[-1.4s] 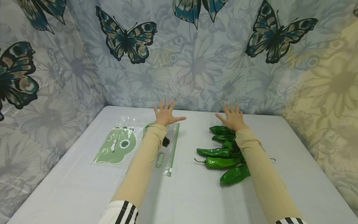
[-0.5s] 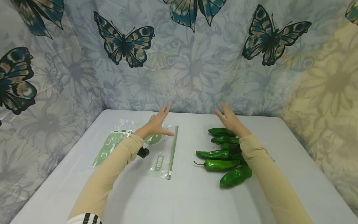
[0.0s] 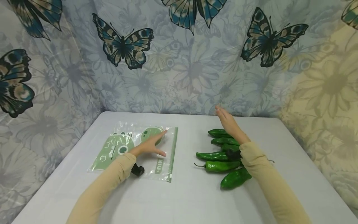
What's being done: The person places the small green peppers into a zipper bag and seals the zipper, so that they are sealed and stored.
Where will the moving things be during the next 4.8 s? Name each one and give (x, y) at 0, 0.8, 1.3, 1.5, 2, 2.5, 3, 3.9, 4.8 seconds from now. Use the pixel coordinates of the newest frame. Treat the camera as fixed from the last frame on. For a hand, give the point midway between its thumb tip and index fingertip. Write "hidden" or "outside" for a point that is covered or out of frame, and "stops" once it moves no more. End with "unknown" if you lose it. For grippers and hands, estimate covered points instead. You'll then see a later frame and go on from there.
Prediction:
clear zipper bag with green dinosaur print: (136, 148) (135, 151) (138, 148) (138, 147) (139, 145) (142, 146) (145, 149) (148, 150) (147, 152)
left hand: (171, 142) (169, 152) (168, 154) (167, 153) (167, 152) (167, 151) (169, 153) (170, 153) (166, 152)
right hand: (221, 107) (218, 116) (216, 122) (214, 126) (191, 143) (180, 149) (176, 158) (173, 163) (176, 164)

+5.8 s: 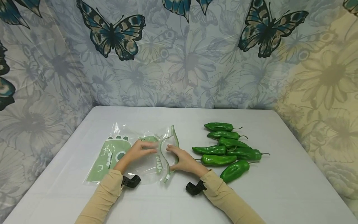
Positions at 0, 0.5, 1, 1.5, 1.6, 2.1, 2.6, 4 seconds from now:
left hand: (161, 149) (156, 145) (155, 145) (158, 145) stops
right hand: (171, 160) (172, 158) (171, 156) (173, 154) (175, 153) (206, 147) (214, 152) (211, 162)

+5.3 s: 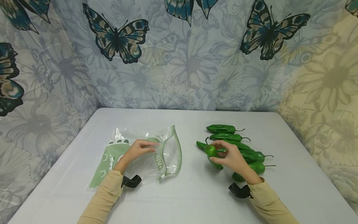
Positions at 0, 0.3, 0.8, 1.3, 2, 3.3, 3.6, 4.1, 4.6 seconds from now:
clear zipper bag with green dinosaur print: (139, 157) (139, 157) (140, 157) (140, 156) (141, 151) stops
light green pepper with curved stem: (214, 156) (212, 151) (208, 148) (208, 147) (211, 144) (200, 136) (192, 137) (180, 138) (176, 139)
left hand: (161, 148) (161, 148) (162, 148) (161, 146) (148, 139) stops
right hand: (215, 152) (219, 148) (219, 147) (221, 146) (225, 143) (217, 134) (209, 135) (193, 134) (190, 134)

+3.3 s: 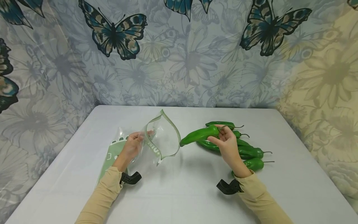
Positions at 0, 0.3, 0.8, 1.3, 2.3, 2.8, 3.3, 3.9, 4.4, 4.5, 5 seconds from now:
light green pepper with curved stem: (200, 134) (192, 136) (180, 136) (176, 138) (175, 142) (173, 145) (171, 150) (171, 151) (170, 150) stops
right hand: (216, 132) (209, 132) (193, 132) (189, 132) (186, 138) (183, 142) (180, 148) stops

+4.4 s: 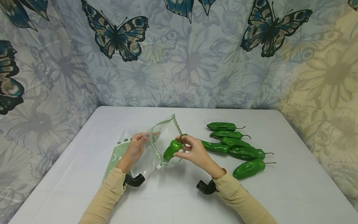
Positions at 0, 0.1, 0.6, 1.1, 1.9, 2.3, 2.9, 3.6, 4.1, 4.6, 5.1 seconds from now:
light green pepper with curved stem: (171, 151) (170, 151) (169, 152) (167, 153) (166, 159) (165, 158) (163, 157) (160, 157) (152, 159) stops
right hand: (179, 148) (179, 149) (179, 149) (178, 151) (177, 150) (177, 150) (190, 143) (182, 149) (180, 149) (190, 143) (214, 140)

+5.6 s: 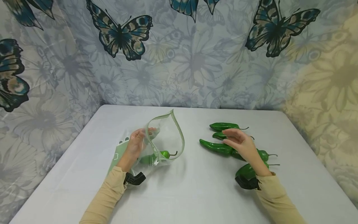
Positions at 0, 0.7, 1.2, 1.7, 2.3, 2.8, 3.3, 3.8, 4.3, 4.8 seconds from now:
right hand: (229, 137) (230, 140) (232, 143) (232, 145) (230, 149) (231, 150) (230, 151) (228, 151) (228, 150) (229, 148)

